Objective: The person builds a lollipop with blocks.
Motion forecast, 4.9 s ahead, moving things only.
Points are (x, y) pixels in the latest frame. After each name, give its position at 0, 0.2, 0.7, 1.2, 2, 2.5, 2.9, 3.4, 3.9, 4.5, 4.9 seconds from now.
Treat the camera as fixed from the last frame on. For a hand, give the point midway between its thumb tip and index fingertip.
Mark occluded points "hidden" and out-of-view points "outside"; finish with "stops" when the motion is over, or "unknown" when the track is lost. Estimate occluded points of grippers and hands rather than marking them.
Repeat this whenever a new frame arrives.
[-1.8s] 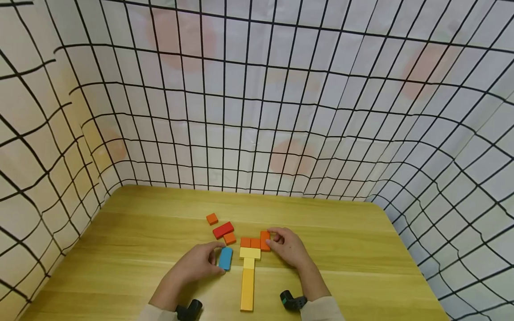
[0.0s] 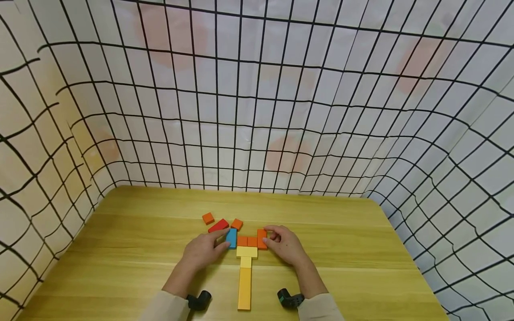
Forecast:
right hand: (266, 234) (266, 234) (266, 234) (266, 234) (267, 232) (265, 230) (259, 223) (245, 222) (244, 222) (246, 223) (248, 224)

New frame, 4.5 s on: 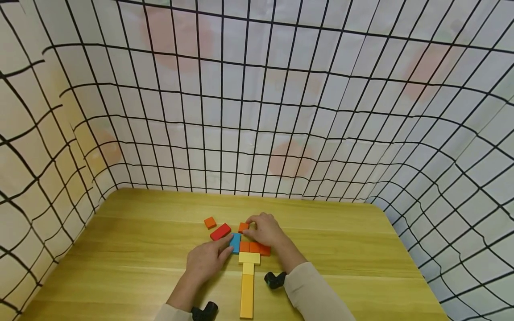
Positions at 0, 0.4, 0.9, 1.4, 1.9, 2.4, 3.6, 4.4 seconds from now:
left hand: (237, 240) (237, 240) (237, 240) (237, 240) (237, 240) (237, 240) (237, 240) (217, 224)
right hand: (248, 227) (250, 229) (252, 232) (250, 235) (249, 235) (255, 229) (269, 240) (269, 240)

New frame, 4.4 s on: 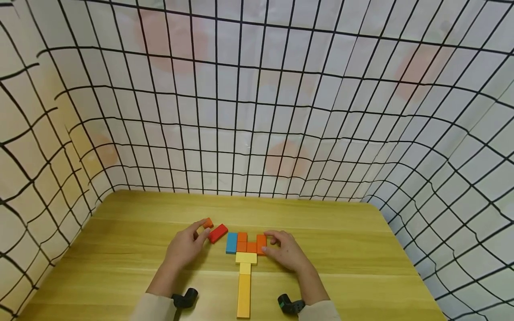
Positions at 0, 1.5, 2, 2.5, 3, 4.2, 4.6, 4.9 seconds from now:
small orange square block: (207, 223) (207, 225) (216, 227) (225, 234) (236, 236) (252, 236) stops
left hand: (214, 224) (209, 227) (217, 230) (227, 236) (238, 237) (253, 236) stops

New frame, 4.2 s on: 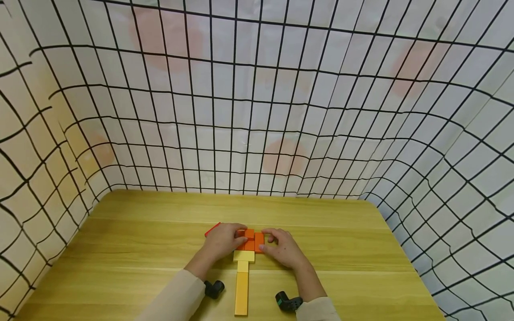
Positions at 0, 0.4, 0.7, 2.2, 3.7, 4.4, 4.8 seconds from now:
left hand: (251, 234) (251, 235) (251, 236) (236, 238) (237, 241) (214, 235) (213, 238)

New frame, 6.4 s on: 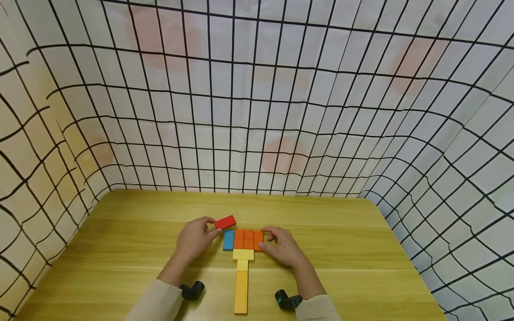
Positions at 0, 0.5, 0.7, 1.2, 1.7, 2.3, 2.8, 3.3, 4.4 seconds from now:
red rectangular block: (225, 223) (234, 222) (236, 222) (241, 222) (243, 224) stops
left hand: (223, 227) (232, 225) (234, 224) (238, 224) (240, 224) (240, 223) (241, 223) (237, 220) unknown

